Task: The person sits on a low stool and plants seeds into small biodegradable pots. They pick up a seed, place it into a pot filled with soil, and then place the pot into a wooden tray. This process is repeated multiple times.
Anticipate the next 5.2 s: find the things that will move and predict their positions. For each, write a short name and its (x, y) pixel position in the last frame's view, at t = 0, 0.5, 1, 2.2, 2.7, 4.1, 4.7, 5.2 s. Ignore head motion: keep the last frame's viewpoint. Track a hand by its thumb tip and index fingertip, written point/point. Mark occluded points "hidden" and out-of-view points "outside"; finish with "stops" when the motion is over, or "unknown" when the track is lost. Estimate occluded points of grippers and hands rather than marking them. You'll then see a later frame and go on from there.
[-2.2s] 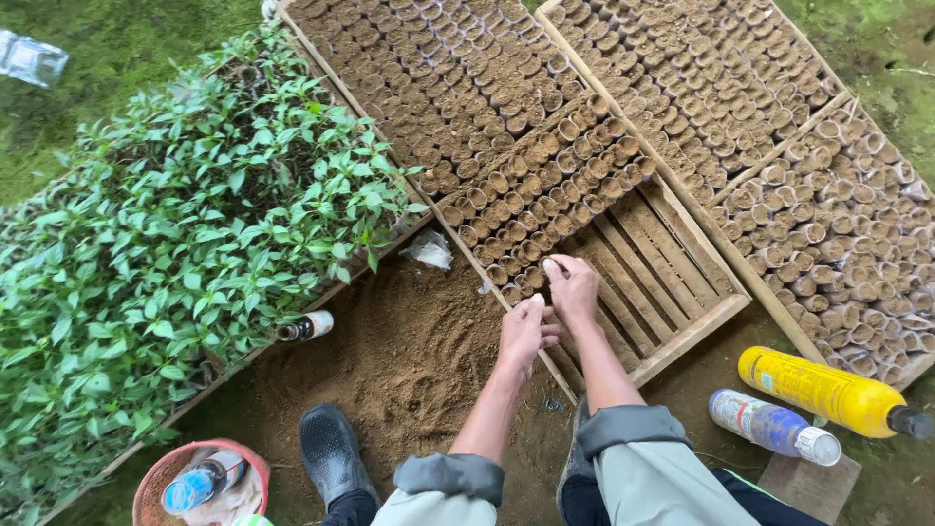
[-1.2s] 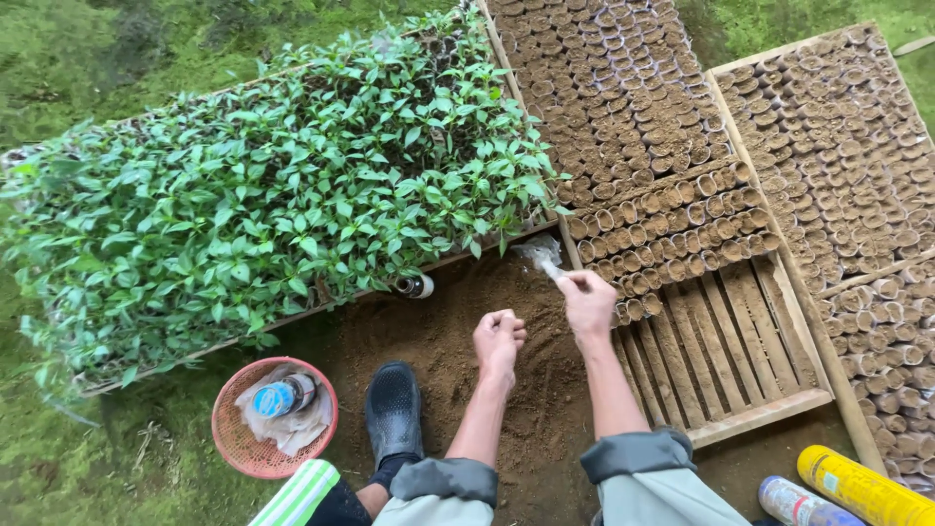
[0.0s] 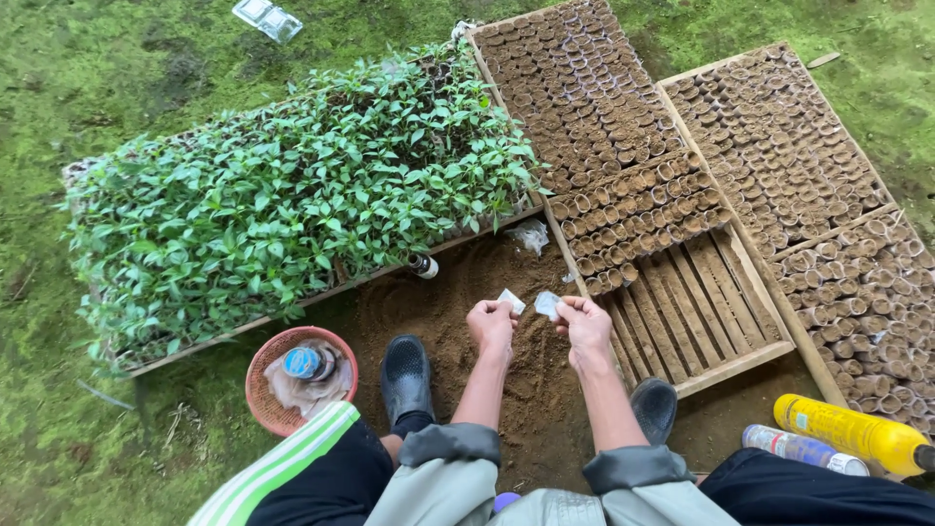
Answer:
small clear plastic seedling bag: (548, 305) (558, 303) (541, 308) (534, 311) (535, 316) (500, 319) (523, 334) (520, 331)
small clear plastic seedling bag: (511, 301) (531, 270) (551, 239) hidden hidden hidden hidden hidden
left hand: (506, 308)/(505, 307) (506, 271)/(509, 279) (527, 307)/(518, 302) (533, 315)/(531, 310) (534, 319)/(536, 319) (490, 322)/(491, 309) (515, 339)/(518, 317) (518, 337)/(514, 309)
right hand: (559, 304)/(563, 299) (569, 302)/(575, 299) (563, 297)/(562, 305) (535, 313)/(536, 311) (539, 319)/(537, 318) (521, 343)/(525, 344) (534, 334)/(536, 328) (533, 328)/(532, 323)

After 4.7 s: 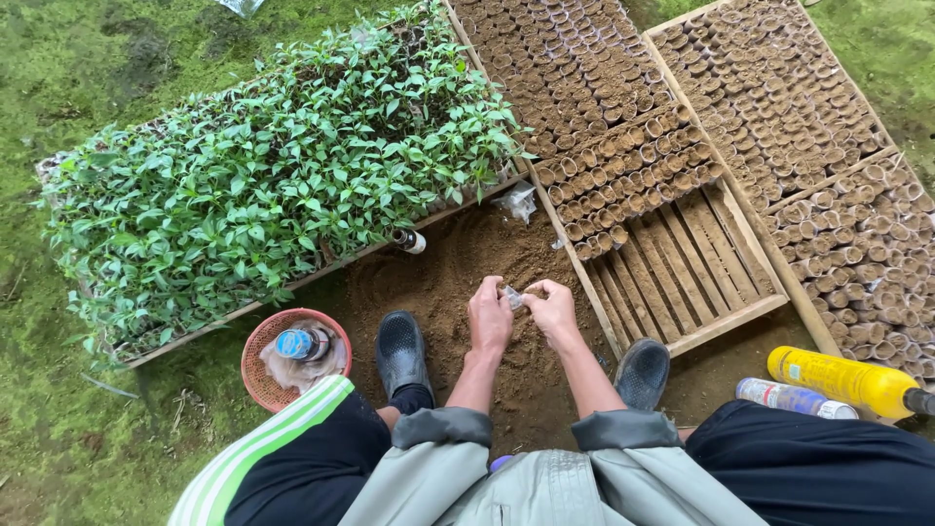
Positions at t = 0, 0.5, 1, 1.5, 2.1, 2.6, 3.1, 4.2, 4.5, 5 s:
small clear plastic seedling bag: (513, 298) (510, 295) (504, 292) (508, 293) (500, 294) (505, 292) (464, 280) (477, 265) (479, 268) (486, 272)
left hand: (505, 303)/(507, 281) (507, 300)/(502, 273) (510, 299)/(504, 274) (511, 298)/(503, 273) (497, 286)/(501, 286) (492, 283)/(491, 273) (450, 278)/(452, 270) (463, 263)/(467, 255) (466, 265)/(468, 257) (477, 267)/(481, 261)
right hand: (524, 298)/(526, 292) (523, 291)/(522, 287) (525, 293)/(521, 285) (519, 289)/(523, 291) (506, 288)/(510, 276) (503, 293)/(511, 284) (486, 322)/(506, 315) (472, 276)/(479, 273) (477, 280)/(478, 278) (480, 280)/(479, 278)

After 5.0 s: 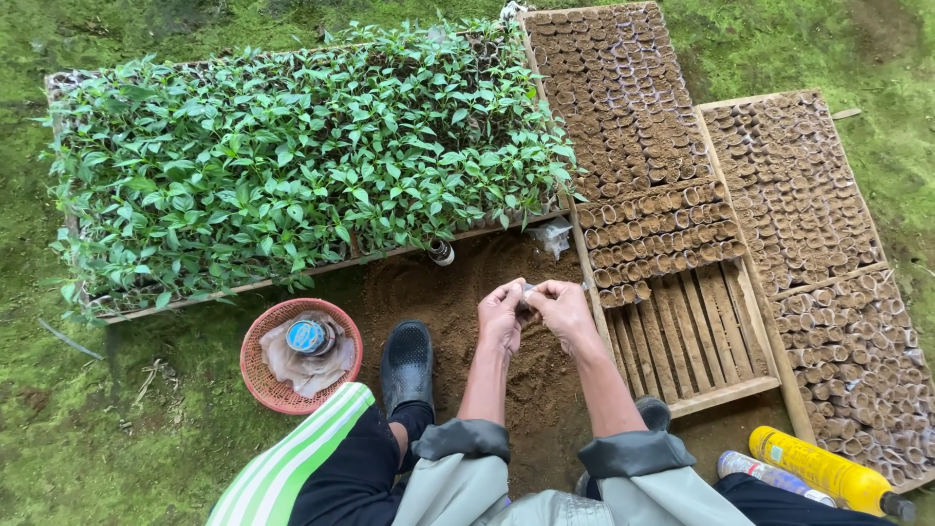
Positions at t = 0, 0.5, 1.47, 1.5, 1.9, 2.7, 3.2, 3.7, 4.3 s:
small clear plastic seedling bag: (527, 292) (524, 293) (518, 292) (518, 292) (517, 290) (516, 287) (512, 290) (506, 293) (491, 290)
left hand: (515, 284)/(518, 279) (510, 282)/(516, 278) (505, 283)/(511, 279) (504, 283)/(510, 279) (504, 281)/(508, 277) (504, 280)/(510, 273) (497, 283)/(503, 277) (489, 279)/(505, 275) (473, 277)/(490, 272)
right hand: (528, 300)/(526, 298) (541, 292)/(533, 280) (527, 300)/(526, 298) (527, 300)/(527, 297) (522, 302)/(524, 298) (508, 305)/(511, 299) (510, 301)/(519, 304) (516, 283)/(524, 274) (498, 332)/(498, 333)

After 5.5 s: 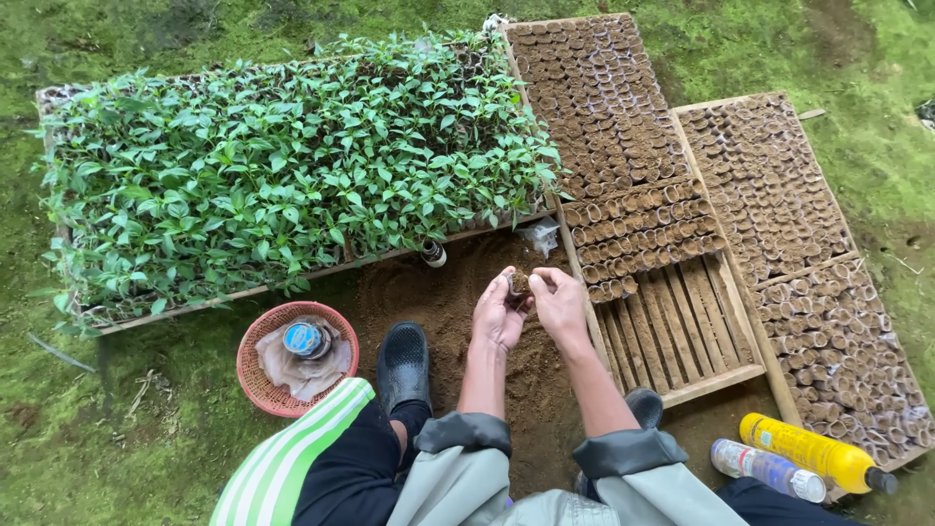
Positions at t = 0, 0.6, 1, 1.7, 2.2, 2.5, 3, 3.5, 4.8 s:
small clear plastic seedling bag: (519, 286) (542, 292) (513, 299) (512, 287) (520, 287) (526, 289) (543, 294) (625, 305) (644, 276)
left hand: (502, 275)/(510, 267) (529, 282)/(536, 273) (493, 284)/(505, 281) (496, 276)/(503, 269) (503, 276)/(510, 268) (516, 274)/(523, 267) (535, 286)/(546, 281) (618, 300)/(606, 298) (623, 292)/(621, 294)
right hand: (533, 278)/(532, 270) (543, 286)/(553, 281) (505, 352)/(516, 351) (544, 289)/(542, 282) (537, 277)/(537, 271) (528, 275)/(536, 270) (554, 292)/(560, 289) (644, 304)/(643, 302) (661, 270)/(659, 271)

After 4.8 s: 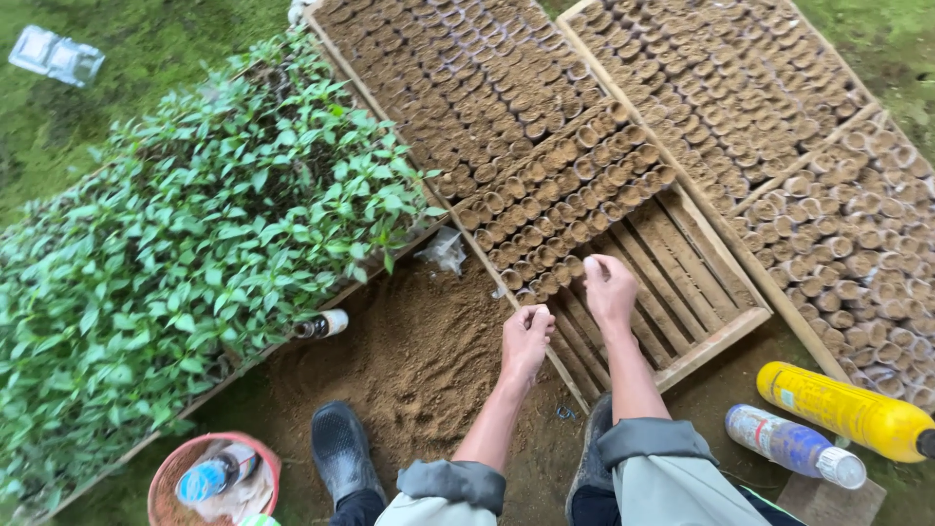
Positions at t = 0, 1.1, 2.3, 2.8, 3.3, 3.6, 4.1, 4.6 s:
small clear plastic seedling bag: hidden (438, 268) (435, 263) (458, 344) (457, 374) (456, 383) (454, 399) (458, 405)
left hand: (543, 312)/(547, 309) (402, 354)/(409, 348) (413, 329)/(417, 324) (455, 342)/(453, 345) (454, 382)/(449, 376) (447, 383)/(444, 380) (436, 384)/(438, 380) (445, 384)/(445, 375)
right hand: (586, 263)/(587, 261) (431, 301)/(432, 291) (438, 261)/(435, 254) (470, 339)/(473, 344) (464, 378)/(467, 369) (459, 394)/(466, 383) (468, 392)/(462, 384) (465, 409)/(463, 383)

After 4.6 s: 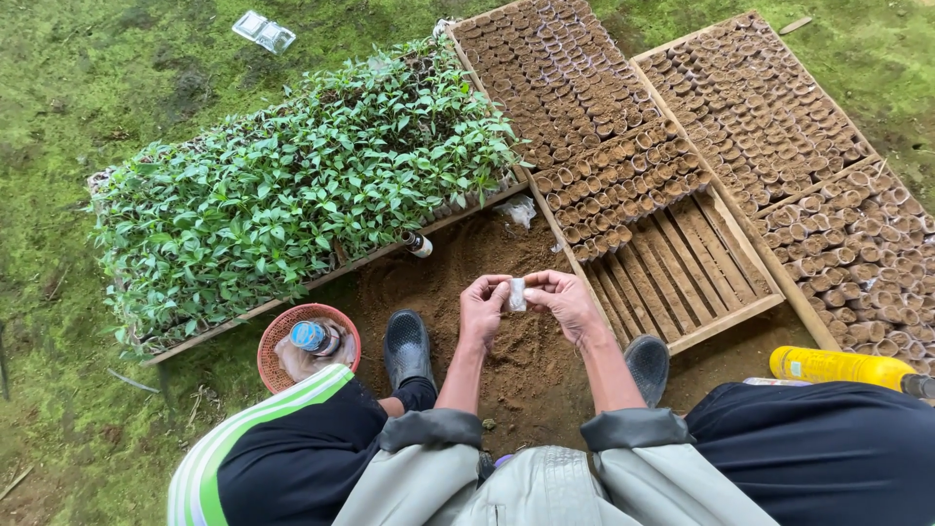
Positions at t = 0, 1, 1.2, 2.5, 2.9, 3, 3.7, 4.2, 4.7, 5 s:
small clear plastic seedling bag: (517, 294) (517, 280) (512, 289) (446, 274) (469, 283) (476, 282) (491, 287) (492, 290) (494, 290) (491, 282)
left hand: (508, 282)/(508, 276) (519, 297)/(508, 279) (506, 295)/(506, 298) (441, 282)/(442, 282) (462, 289)/(464, 292) (471, 290)/(474, 292) (491, 295)/(493, 296) (492, 295)/(494, 296) (490, 290)/(493, 289) (484, 282)/(485, 280)
right hand: (524, 293)/(525, 277) (525, 288)/(523, 282) (520, 295)/(519, 290) (480, 296)/(484, 293) (482, 279)/(481, 278) (487, 278)/(485, 277) (501, 283)/(497, 278) (501, 283)/(497, 281) (498, 290)/(502, 291) (498, 286)/(499, 281)

